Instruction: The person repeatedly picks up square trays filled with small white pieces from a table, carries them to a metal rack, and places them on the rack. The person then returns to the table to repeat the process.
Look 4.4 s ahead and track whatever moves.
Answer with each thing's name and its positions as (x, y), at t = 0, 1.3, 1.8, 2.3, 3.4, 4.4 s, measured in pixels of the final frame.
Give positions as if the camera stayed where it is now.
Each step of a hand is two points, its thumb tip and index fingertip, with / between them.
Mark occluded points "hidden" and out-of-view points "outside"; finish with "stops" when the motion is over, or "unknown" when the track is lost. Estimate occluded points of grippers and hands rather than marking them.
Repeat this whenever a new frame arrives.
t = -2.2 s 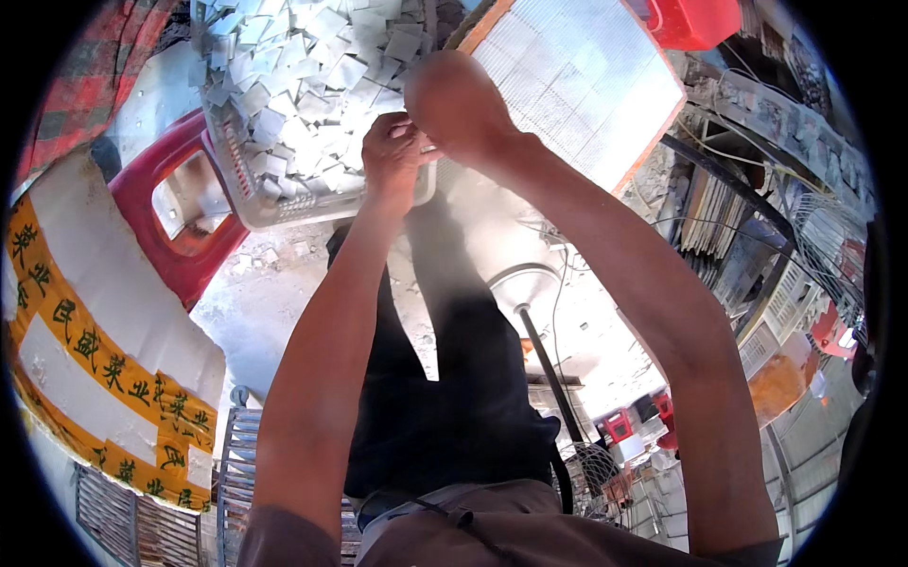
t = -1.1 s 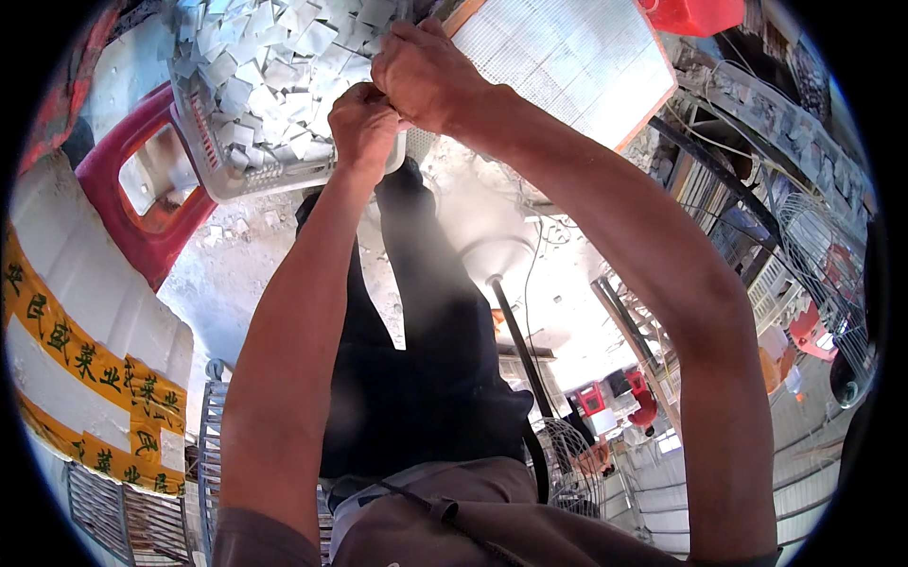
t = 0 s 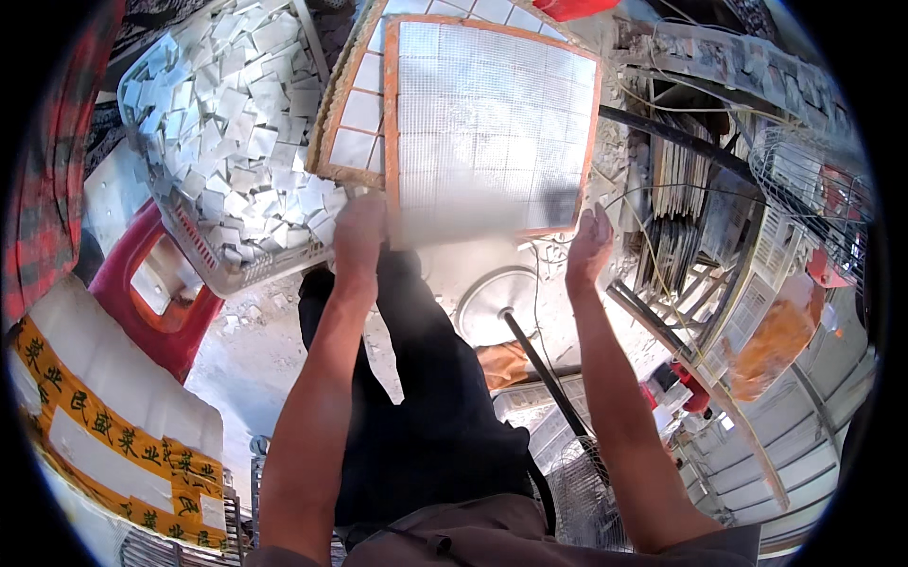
orange-edged square tray of white tiles: (491, 128) (471, 320) (437, 438) (408, 492) (320, 523) (282, 528)
left hand: (376, 200)/(377, 199) (303, 335)/(328, 324) (304, 409)/(310, 390) (355, 483)/(353, 457) (377, 517)/(363, 508) (323, 522)/(313, 517)
right hand: (588, 213)/(595, 207) (545, 382)/(517, 378) (458, 464)/(436, 464) (381, 488)/(364, 481) (245, 509)/(242, 494) (224, 517)/(222, 509)

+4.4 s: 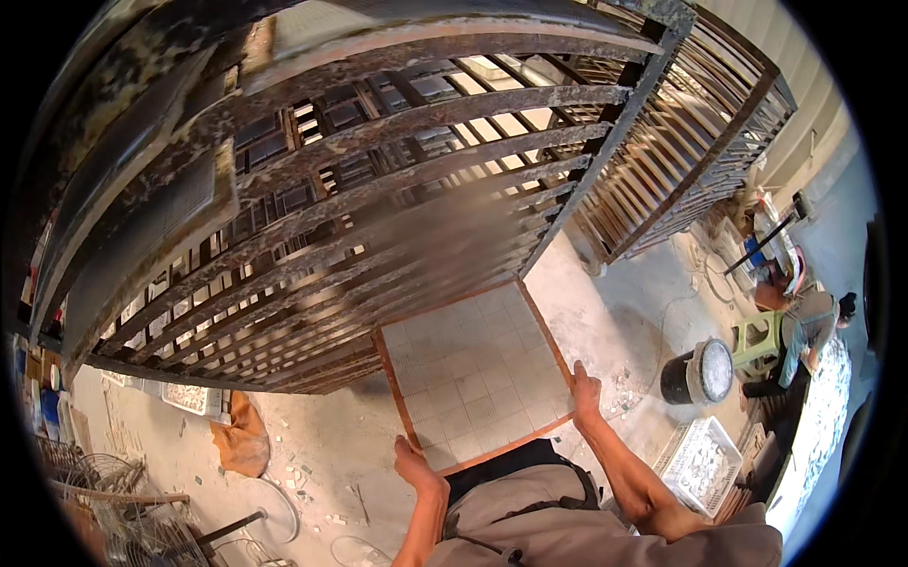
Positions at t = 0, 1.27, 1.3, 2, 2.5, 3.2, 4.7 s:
orange-edged square tray of white tiles: (478, 377) (454, 318) (454, 320) (453, 326) (448, 314) (449, 308) hidden
left hand: (396, 441)/(413, 438) (359, 341)/(370, 331) (358, 339)/(368, 329) (380, 380)/(393, 376) (365, 345)/(375, 339) (369, 337)/(382, 331) (440, 561)/(441, 554)
right hand: (578, 362)/(570, 388) (522, 295)/(526, 292) (522, 296)/(526, 290) (535, 317)/(524, 327) (518, 280)/(505, 293) (520, 274)/(509, 286) (487, 362)/(482, 362)

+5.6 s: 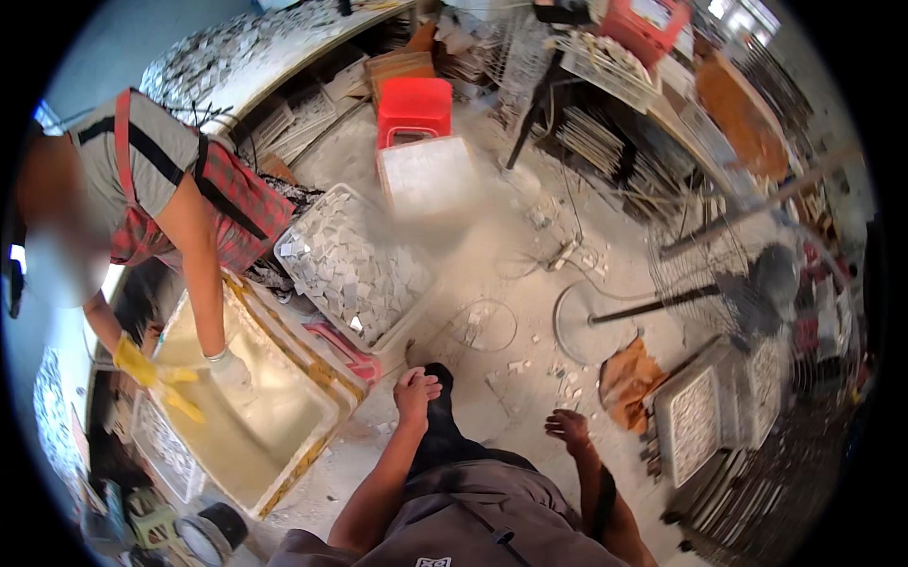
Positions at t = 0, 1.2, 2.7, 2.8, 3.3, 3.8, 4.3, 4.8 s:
rough brown-edged square tray of white tiles: (428, 179) (427, 182) (455, 205) (455, 206) (453, 203) (460, 221) (498, 317) (522, 415)
left hand: (420, 371)/(425, 368) (394, 253)/(397, 258) (416, 255)/(423, 265) (421, 254)/(429, 264) (405, 233)/(420, 238) (387, 247)/(403, 266) (400, 326)/(414, 340) (430, 378)/(430, 379)
right hand: (558, 416)/(553, 413) (402, 232)/(400, 230) (520, 191)/(525, 196) (523, 192)/(526, 204) (519, 180)/(520, 198) (551, 222)/(540, 237) (586, 379)/(567, 398) (542, 489)/(519, 494)

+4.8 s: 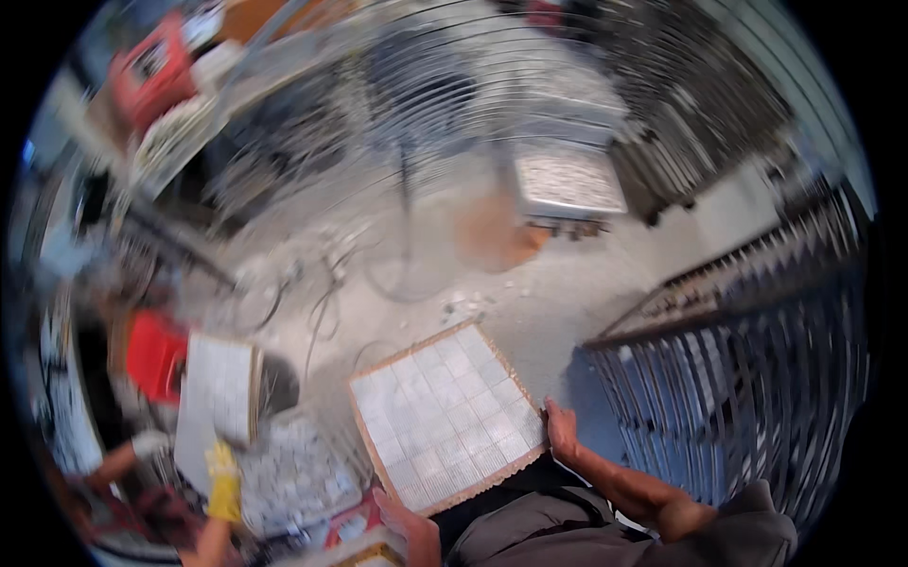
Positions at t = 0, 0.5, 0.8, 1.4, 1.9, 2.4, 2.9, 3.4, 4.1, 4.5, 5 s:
rough brown-edged square tray of white tiles: (447, 417) (581, 422) (645, 455) (750, 513) (778, 513) (803, 508) (816, 471) (820, 473) (824, 447) hidden hidden
left hand: (377, 493)/(384, 483) (488, 426)/(492, 417) (556, 452)/(559, 440) (706, 512)/(705, 503) (758, 517)/(756, 507) (817, 483)/(814, 480) (841, 420)/(834, 414) (826, 436)/(823, 435) (831, 413)/(824, 409) (715, 457)/(701, 464) (453, 471)/(457, 466)
right hand: (548, 401)/(545, 421) (627, 495)/(605, 504) (653, 538)/(626, 547) outside outside unknown

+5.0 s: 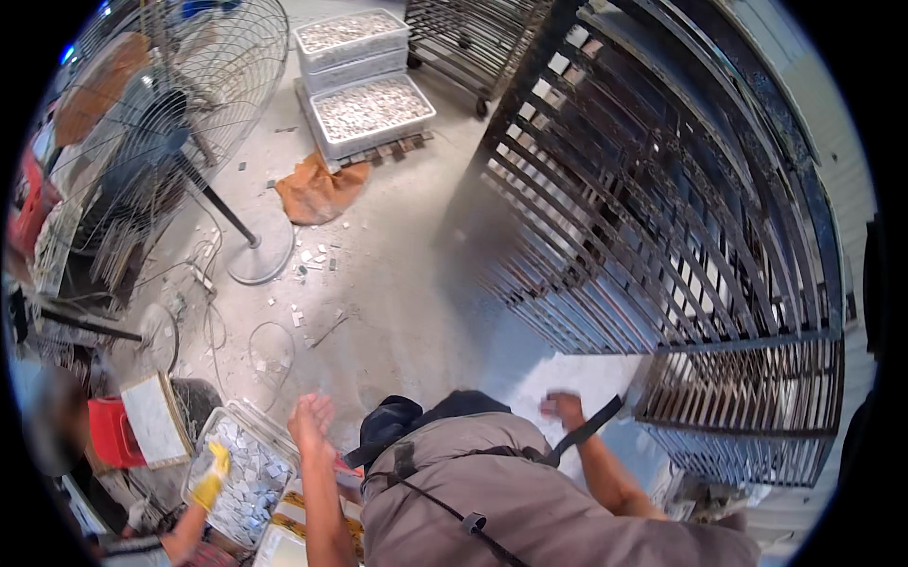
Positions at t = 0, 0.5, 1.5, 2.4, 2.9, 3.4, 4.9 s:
tan-edged square tray of white tiles: (155, 421) (155, 421) (155, 421) (155, 421) (155, 421) (161, 421) (165, 397)
left hand: (307, 397)/(317, 394) (306, 423)/(317, 420) (272, 422)/(282, 416) (234, 453)/(238, 445) (212, 435)/(219, 431) (206, 435)/(215, 435) (206, 438)/(211, 436)
right hand: (554, 405)/(548, 406) (523, 395)/(524, 399) (396, 258)/(401, 260) (178, 406)/(173, 406) (208, 447)/(209, 446) (211, 444)/(212, 446) (213, 395)/(212, 395)

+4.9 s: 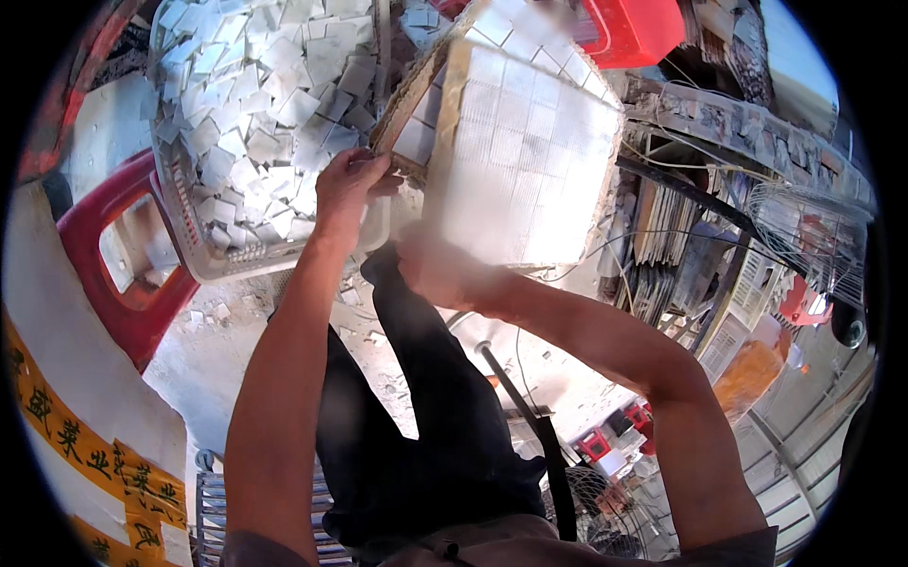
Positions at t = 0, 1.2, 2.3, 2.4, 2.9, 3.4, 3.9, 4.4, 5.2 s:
tan-edged square tray of white tiles: (522, 163) (526, 185) (479, 482) (473, 490) (401, 527) outside (308, 559) (303, 552) (319, 539)
left hand: (383, 159)/(377, 156) (508, 60)/(465, 54) (399, 424)/(357, 400) (385, 429)/(349, 404) (372, 503)/(356, 474) (410, 552)/(389, 536) (368, 560)/(351, 545) (358, 548)/(341, 534) (378, 530)/(364, 527)
right hand: (417, 291)/(420, 278) (524, 295)/(487, 276) (456, 509)/(434, 512) (450, 513)/(429, 518) (364, 533)/(349, 521) outside (237, 551)/(237, 543) (238, 545)/(237, 540) (264, 530)/(266, 523)

